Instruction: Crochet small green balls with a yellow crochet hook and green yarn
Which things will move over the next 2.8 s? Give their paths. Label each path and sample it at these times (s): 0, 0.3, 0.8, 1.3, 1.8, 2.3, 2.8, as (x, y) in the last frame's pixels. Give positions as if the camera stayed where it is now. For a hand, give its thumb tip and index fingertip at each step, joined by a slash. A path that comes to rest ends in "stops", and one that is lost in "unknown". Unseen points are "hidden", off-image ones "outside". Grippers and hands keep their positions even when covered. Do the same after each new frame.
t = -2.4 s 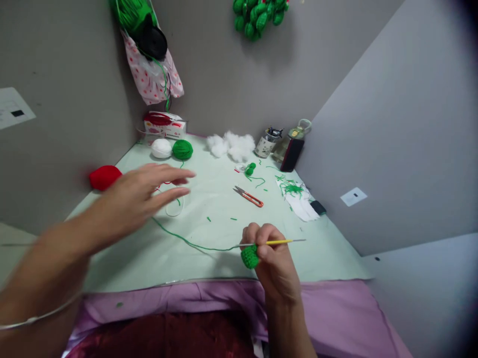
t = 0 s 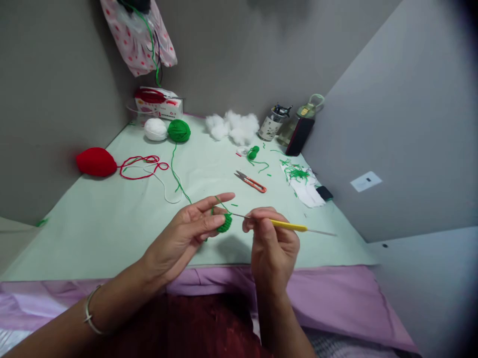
yellow crochet hook: (284, 225) (273, 226) (279, 220) (273, 217) (285, 222) (289, 259) (247, 278)
left hand: (233, 217)/(235, 198) (237, 225)/(237, 199) (228, 220)/(233, 199) (233, 227)/(235, 198) (228, 221)/(233, 200) (229, 223)/(229, 197) (234, 225)/(234, 202)
right hand: (258, 219)/(250, 219) (245, 220)/(239, 220) (261, 216)/(253, 218) (257, 213)/(249, 216) (263, 220)/(251, 223) (250, 238)/(239, 232) (236, 238)/(227, 231)

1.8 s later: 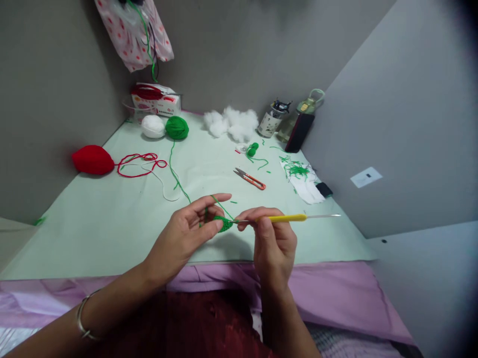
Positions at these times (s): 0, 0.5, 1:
yellow crochet hook: (284, 218) (288, 255) (246, 274)
right hand: (262, 217)/(249, 220) (249, 234)/(237, 229) (234, 235)/(226, 228)

